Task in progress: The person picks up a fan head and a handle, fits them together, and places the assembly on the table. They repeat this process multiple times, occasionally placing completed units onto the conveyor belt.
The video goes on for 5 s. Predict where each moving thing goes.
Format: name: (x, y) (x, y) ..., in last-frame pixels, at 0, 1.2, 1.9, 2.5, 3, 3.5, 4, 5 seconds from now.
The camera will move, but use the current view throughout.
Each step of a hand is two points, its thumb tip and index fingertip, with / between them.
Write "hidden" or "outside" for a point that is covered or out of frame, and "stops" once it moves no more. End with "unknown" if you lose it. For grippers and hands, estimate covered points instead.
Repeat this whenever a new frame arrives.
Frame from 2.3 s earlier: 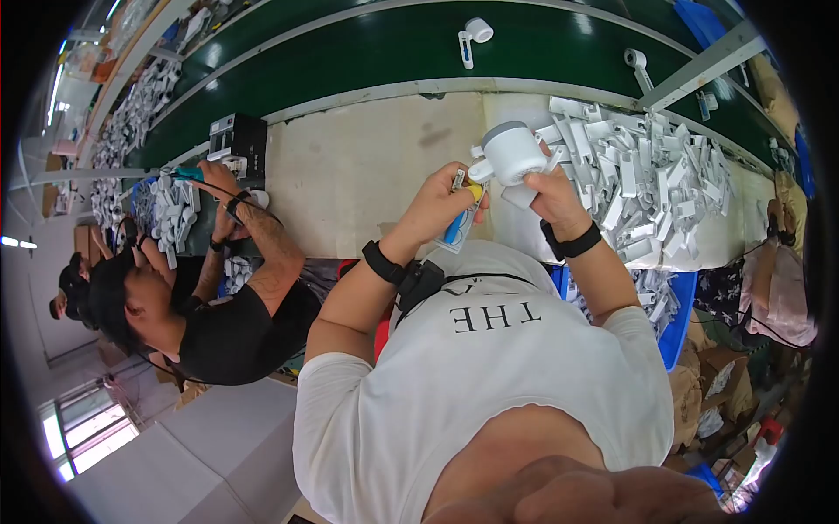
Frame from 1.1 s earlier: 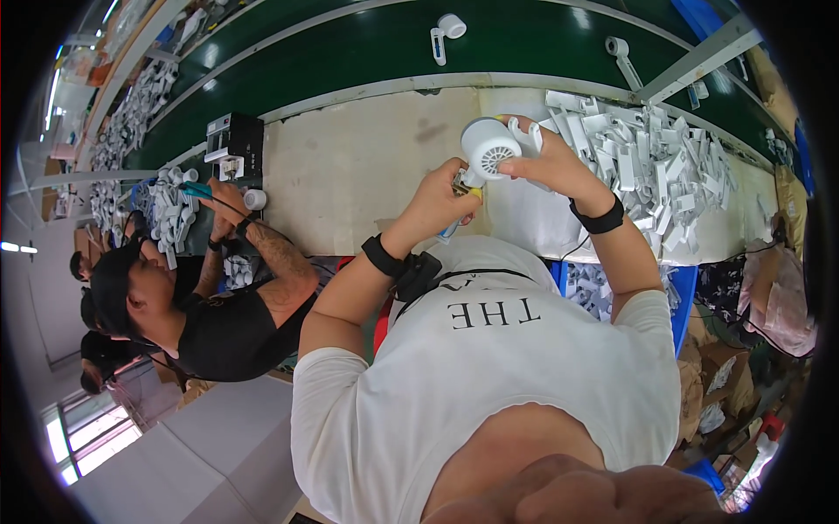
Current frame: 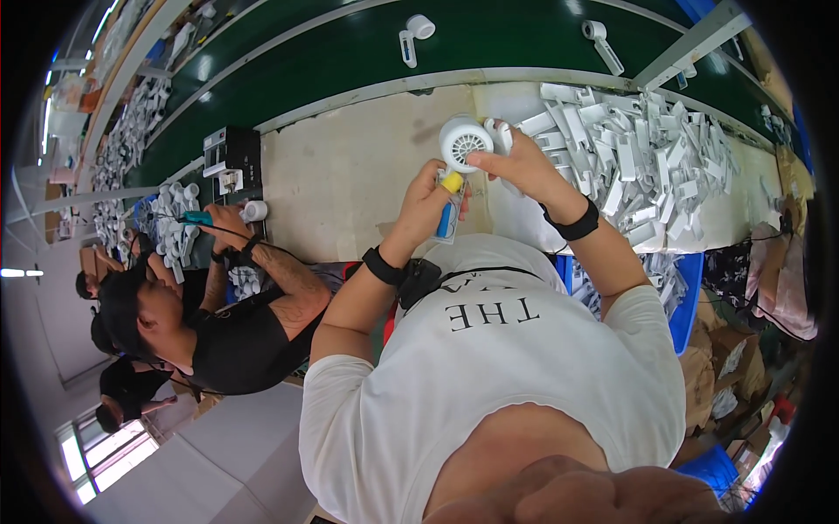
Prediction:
white round fan head: (465, 144) (439, 153) (419, 142) (405, 156) (407, 154) (414, 141) (411, 142) (384, 155)
white fan handle with blue battery: (448, 212) (473, 179) (466, 177) (464, 189) (460, 165) (463, 171) (465, 162) (440, 159)
white plastic handle cover: (499, 139) (490, 150) (517, 179) (515, 198) (469, 171) (531, 205) (545, 192) (446, 167)
left hand: (456, 178)/(458, 177) (456, 183)/(460, 169) (436, 168)/(442, 155) (439, 181)/(440, 164) (442, 178)/(436, 155) (426, 169)/(429, 154) (436, 169)/(438, 153) (428, 168)/(425, 150)
right hand: (472, 157)/(476, 137) (471, 172)/(467, 145) (528, 159)/(516, 164) (527, 202)/(514, 188) (482, 195)/(478, 152) (537, 213)/(525, 211) (531, 205)/(555, 182) (470, 188)/(457, 148)

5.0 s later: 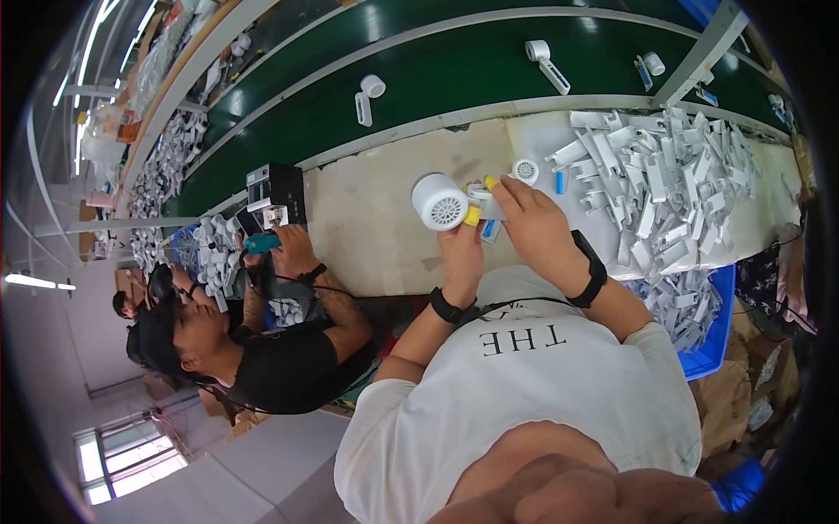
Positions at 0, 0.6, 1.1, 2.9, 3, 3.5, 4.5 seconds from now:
white round fan head: (439, 202) (407, 164) (395, 189) (330, 202) stops
white fan handle with blue battery: (488, 202) (483, 184) (414, 223) (342, 232) (342, 232) (342, 232) hidden
white plastic handle cover: (493, 208) (484, 194) (418, 227) (346, 232) (346, 232) (346, 232) hidden
white round fan head: (524, 172) (524, 172) (524, 172) (524, 172) (524, 172) (522, 174) (522, 220)
white fan handle with blue battery: (489, 231) (489, 231) (489, 231) (489, 231) (489, 231) (489, 231) (477, 218)
white handheld fan: (368, 96) (368, 96) (368, 96) (396, 182) (396, 183) (344, 213) (354, 221)
white handheld fan: (544, 63) (544, 63) (544, 63) (425, 195) (429, 197) (366, 217) (373, 228)
left hand: (472, 206)/(468, 188) (456, 191)/(451, 173) (414, 221)/(408, 217) (447, 208)/(432, 201) (443, 210)/(428, 202) (402, 219)/(384, 206) (489, 204)/(495, 199)
right hand: (512, 223)/(498, 186) (505, 209)/(508, 206) (500, 249)/(504, 239) (462, 247)/(443, 237) (464, 248)/(445, 239) (540, 181)/(526, 170) (512, 235)/(508, 228)

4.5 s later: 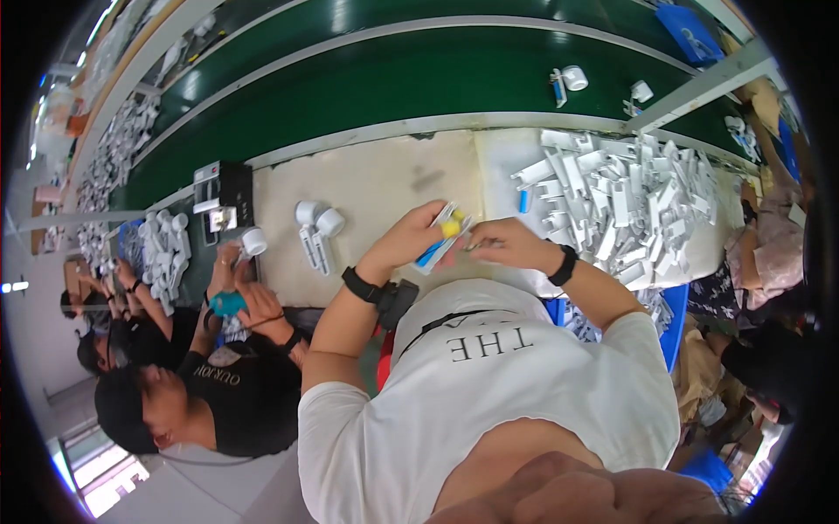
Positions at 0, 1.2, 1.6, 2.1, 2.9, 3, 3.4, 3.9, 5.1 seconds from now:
white round fan head: (488, 244) hidden hidden hidden hidden hidden (504, 234) (514, 213) hidden
white fan handle with blue battery: (440, 240) (485, 243) (486, 240) (482, 234) (481, 233) (480, 232) (471, 245) (474, 234) (483, 233)
left hand: (456, 227)/(462, 222) (481, 257)/(499, 220) (482, 257)/(498, 220) (486, 250)/(490, 217) (487, 244)/(485, 216) (485, 239)/(484, 214) (468, 224)/(485, 214) (481, 238)/(481, 216) (489, 249)/(481, 207)
right hand: (475, 258)/(471, 249) (506, 256)/(515, 251) (507, 250)/(513, 248) (503, 243)/(512, 238) (500, 243)/(507, 239) (498, 241)/(505, 236) (506, 268)/(503, 197) (510, 247)/(516, 214) (504, 242)/(502, 237)

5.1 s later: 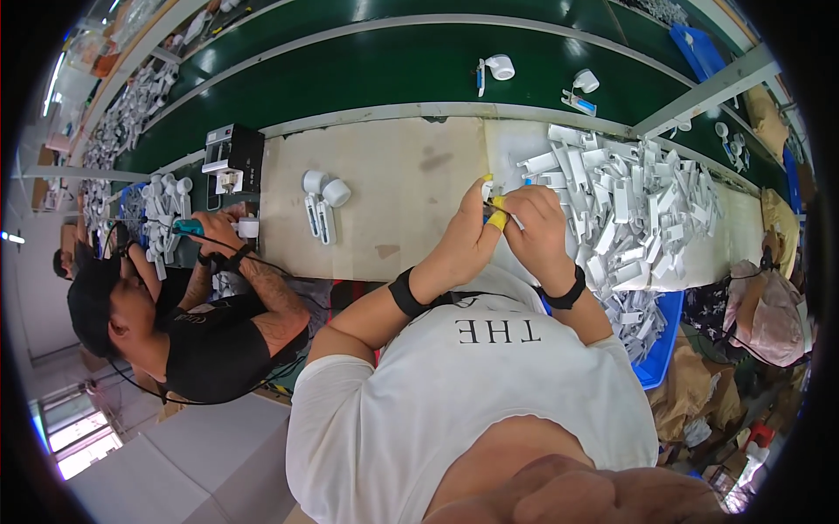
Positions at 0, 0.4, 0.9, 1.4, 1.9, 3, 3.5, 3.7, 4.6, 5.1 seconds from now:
white round fan head: hidden (512, 209) (514, 218) (549, 186) (546, 194) (535, 190) (517, 178) (510, 183) (431, 148) (412, 175)
white fan handle with blue battery: (489, 203) (481, 223) (473, 226) (480, 233) (488, 214) (499, 212) (477, 236) (477, 241) (481, 197) (468, 202)
left hand: (494, 217)/(488, 178) (483, 200)/(496, 188) (473, 192)/(493, 185) (492, 214)/(497, 207) (495, 229)/(493, 215) (505, 231)/(498, 207) (496, 208)/(500, 214) (490, 205)/(501, 209) (449, 179)/(459, 167) (436, 195)/(444, 180)
right hand: (509, 212)/(507, 204) (503, 212)/(506, 183) (507, 253)/(511, 187) (548, 212)/(551, 189) (553, 215)/(547, 192) (528, 197)/(515, 167) (507, 185)/(494, 164) (528, 171)/(515, 154) (523, 228)/(522, 226) (511, 224)/(520, 201)

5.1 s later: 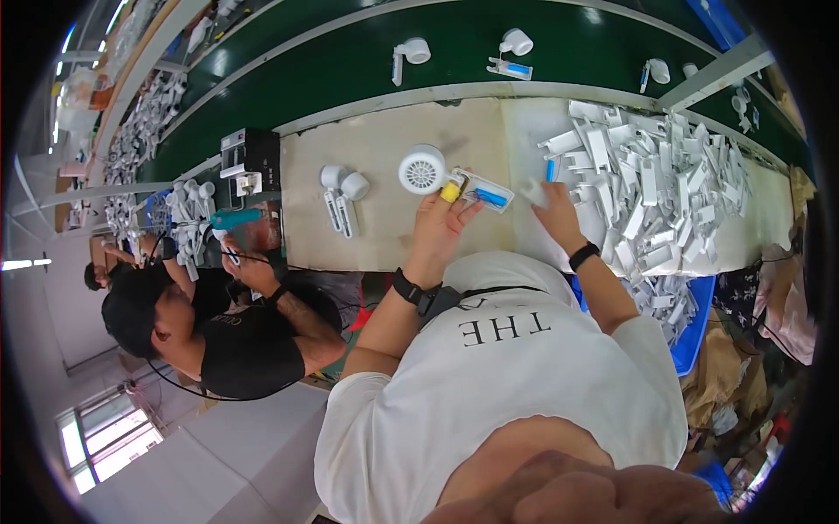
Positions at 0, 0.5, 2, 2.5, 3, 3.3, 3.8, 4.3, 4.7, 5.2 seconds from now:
white round fan head: (422, 169) (412, 182) (429, 184) (408, 177) (450, 155) (375, 188) stops
white fan handle with blue battery: (484, 191) (480, 188) (490, 200) (493, 196) (476, 203) (368, 210) (364, 217) (360, 225) stops
white plastic handle cover: (534, 194) (493, 222) (490, 203) (488, 200) (481, 204) hidden hidden hidden (364, 225) (364, 225)
white round fan head: (416, 50) (416, 50) (416, 50) (416, 50) (416, 50) (416, 50) (416, 50) (368, 45) (474, 145) (528, 169)
white fan handle with blue battery: (397, 67) (397, 67) (397, 67) (397, 67) (397, 67) (397, 67) (303, 65) (350, 61) (421, 152) (469, 229)
left hand: (449, 187)/(456, 170) (450, 193)/(452, 169) (460, 193)/(461, 168) (455, 184)/(451, 161) (468, 182)/(467, 171) (380, 207)/(373, 205) (346, 93)/(326, 88) (403, 102)/(393, 88) (450, 152)/(459, 140) (491, 203)/(500, 194)
right hand: (534, 207)/(542, 183) (509, 233)/(494, 201) (508, 213)/(495, 181) (504, 207)/(501, 189) (491, 227)/(505, 226) (508, 224)/(507, 217) (506, 211)/(507, 205) (480, 157)/(491, 115) (479, 203)/(506, 141) (529, 183)/(542, 161)

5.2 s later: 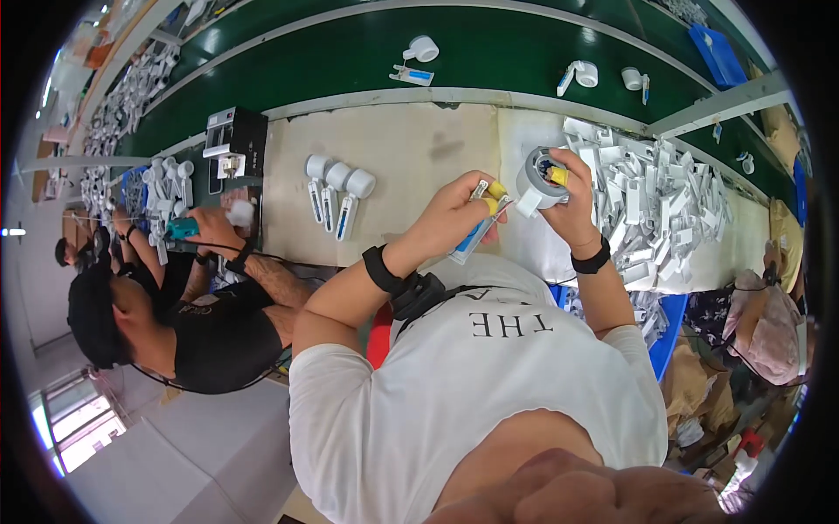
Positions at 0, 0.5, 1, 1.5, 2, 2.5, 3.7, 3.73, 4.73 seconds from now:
white round fan head: (545, 177) (546, 175) (538, 182) (530, 194) (506, 216) (448, 143) (448, 161) (449, 163) (449, 153)
white fan handle with blue battery: (477, 229) (490, 198) (487, 201) (495, 214) (465, 249) (490, 194) (495, 189) (495, 189) (471, 189)
white plastic handle cover: hidden hidden hidden hidden hidden (623, 163) (514, 216) (513, 214) (482, 194)
left hand: (491, 206)/(500, 199) (498, 213)/(496, 199) (490, 215)/(488, 197) (496, 232)/(492, 208) (480, 231)/(484, 229) (463, 174)/(476, 166) (478, 187)/(482, 167) (479, 188)/(482, 167) (476, 182)/(474, 163)
right hand: (527, 192)/(544, 171) (533, 191)/(544, 173) (539, 196)/(542, 166) (525, 210)/(513, 170) (521, 211)/(510, 188) (614, 178)/(617, 160) (509, 220)/(502, 181) (509, 220)/(501, 181) (473, 200)/(477, 142)

